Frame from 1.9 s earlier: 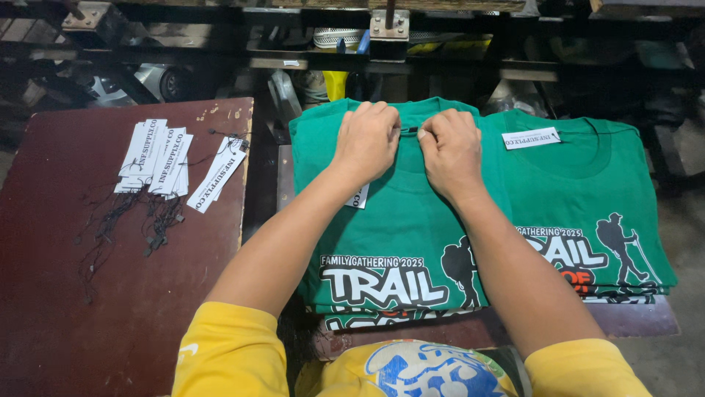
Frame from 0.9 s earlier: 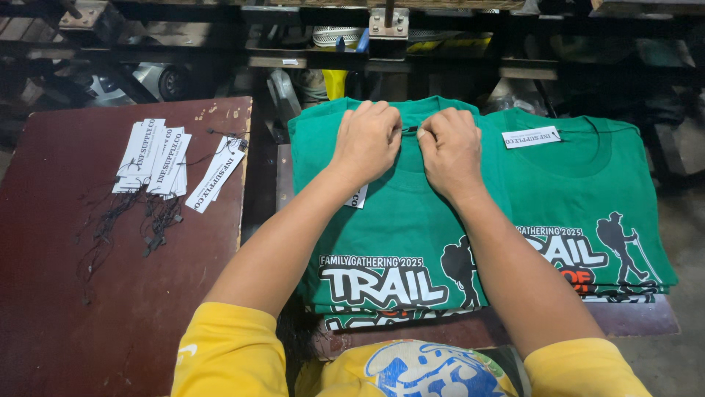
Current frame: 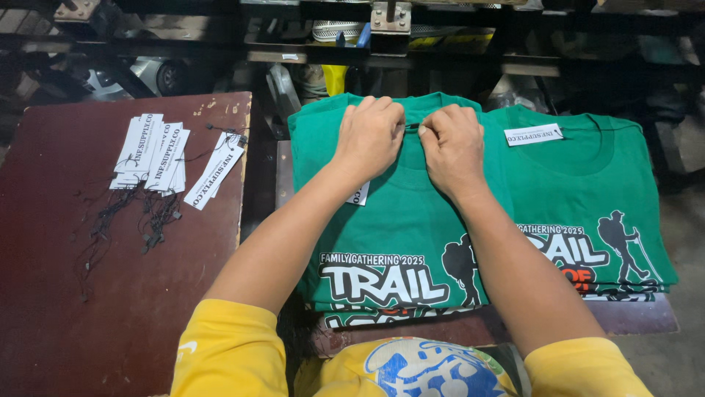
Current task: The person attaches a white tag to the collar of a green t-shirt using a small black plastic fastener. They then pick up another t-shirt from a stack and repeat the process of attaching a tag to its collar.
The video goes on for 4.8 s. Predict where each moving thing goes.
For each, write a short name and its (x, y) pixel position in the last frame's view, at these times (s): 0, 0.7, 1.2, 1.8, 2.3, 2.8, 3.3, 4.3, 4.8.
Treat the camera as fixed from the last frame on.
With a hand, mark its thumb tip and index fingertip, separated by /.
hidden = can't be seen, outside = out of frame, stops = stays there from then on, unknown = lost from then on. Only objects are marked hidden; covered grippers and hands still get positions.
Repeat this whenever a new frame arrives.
right hand: (422, 130)/(426, 132) (421, 130)/(424, 132) (415, 129)/(416, 122) (415, 131)/(421, 132) (414, 135)/(420, 132) (410, 134)/(413, 134) (410, 133)/(412, 135) (422, 124)/(421, 118) (415, 126)/(417, 128)

